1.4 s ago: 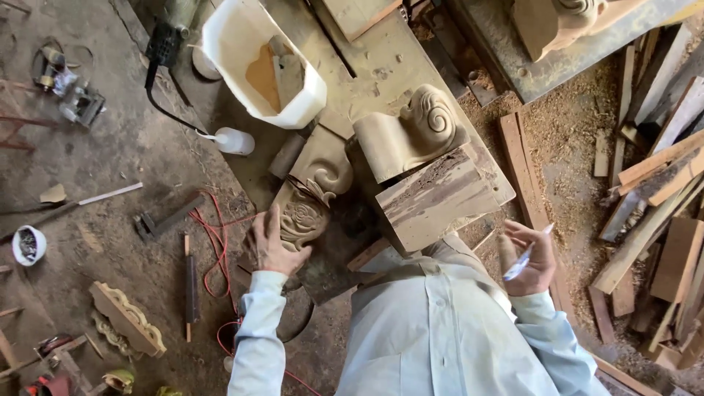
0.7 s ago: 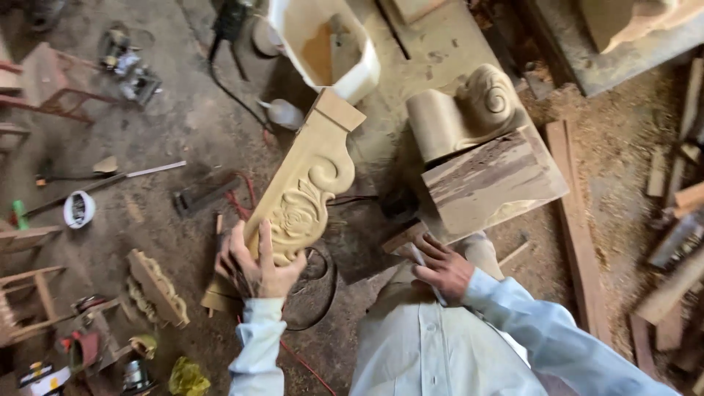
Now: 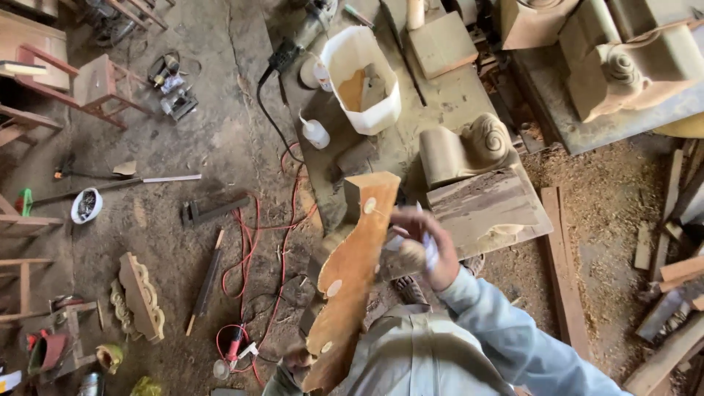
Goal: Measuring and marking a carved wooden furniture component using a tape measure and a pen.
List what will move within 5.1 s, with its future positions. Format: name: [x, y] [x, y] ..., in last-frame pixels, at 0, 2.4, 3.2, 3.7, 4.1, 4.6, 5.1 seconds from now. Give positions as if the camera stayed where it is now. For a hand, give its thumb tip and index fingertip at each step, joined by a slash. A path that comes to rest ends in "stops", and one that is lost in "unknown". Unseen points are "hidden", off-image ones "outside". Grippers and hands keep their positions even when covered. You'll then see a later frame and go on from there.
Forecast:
carved scalloped wooden panel: [350, 280] [340, 293] [353, 226] [360, 224] stops
dark-streaked wooden block: [482, 211] [482, 211] [471, 162] [470, 165] [466, 169] outside outside
triangular carpenter's square: [414, 238] [414, 238] [414, 238] [426, 242] [436, 157] [686, 121] outside
blue and white pen: [426, 236] [501, 187] [531, 161] [531, 172] [527, 177] [655, 143] outside
left hand: [379, 308]/[361, 277] [332, 342]/[312, 342] [341, 242]/[320, 240] [410, 248]/[400, 232] [424, 172]/[423, 164] [664, 127]/[663, 116] outside
right hand: [396, 252]/[392, 215] [454, 191]/[490, 155] [500, 154]/[522, 147] [509, 166]/[512, 161] [509, 175]/[510, 164] outside outside

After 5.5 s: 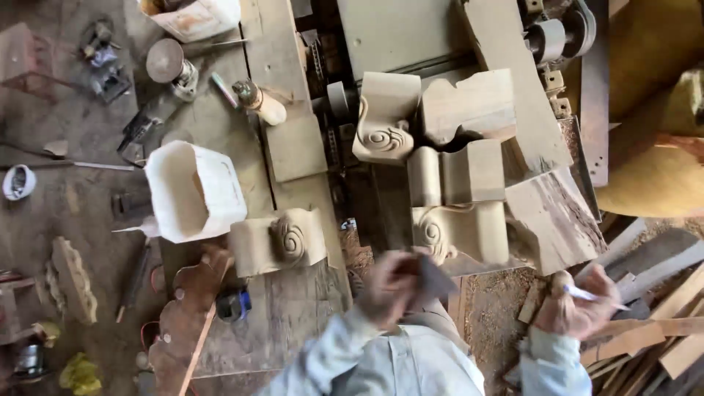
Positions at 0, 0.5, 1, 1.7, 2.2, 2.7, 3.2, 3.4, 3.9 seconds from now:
carved scalloped wooden panel: [189, 324] [189, 324] [189, 324] [189, 324] [189, 324] [189, 324] [171, 326] [224, 346] [235, 336]
triangular carpenter's square: [433, 280] [475, 163] [485, 163] [485, 163] [485, 163] hidden hidden hidden hidden
blue and white pen: [592, 297] [529, 204] [377, 273] [567, 251] [535, 243] [326, 269] [285, 242] stops
black tape measure: [232, 305] [232, 305] [239, 295] [507, 211] [491, 209] hidden hidden hidden hidden
carved scroll wooden corbel: [278, 242] [278, 242] [278, 242] [278, 242] [298, 214] [290, 201] stops
left hand: [426, 271]/[438, 267] [435, 198]/[418, 172] [255, 306]/[250, 289] [494, 236]/[513, 208] [319, 236]/[308, 191] [286, 300]/[262, 275] [177, 366]/[145, 341] [196, 395]/[170, 367] outside/[176, 384]
right hand: [558, 272]/[570, 269] [527, 190]/[527, 191] [387, 263]/[393, 260] [537, 237]/[553, 235] [510, 227]/[519, 225] [334, 285]/[328, 274] [292, 293]/[291, 269] [287, 323]/[294, 306] [324, 354]/[328, 344]

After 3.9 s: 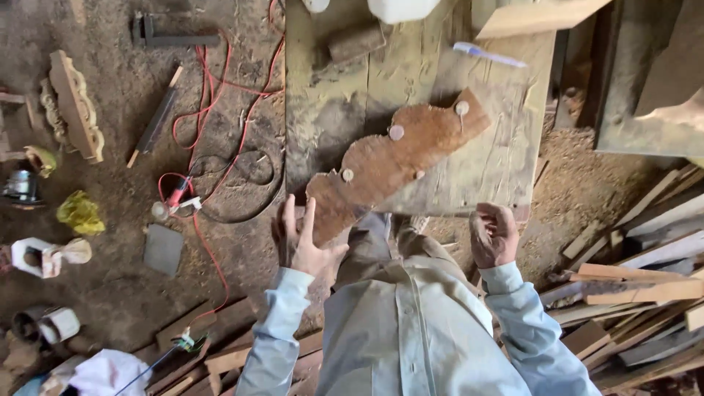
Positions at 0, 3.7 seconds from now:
carved scalloped wooden panel: [391, 163] [357, 151]
left hand: [347, 237]/[315, 199] outside
right hand: [473, 215]/[481, 205] [390, 211]/[385, 210]

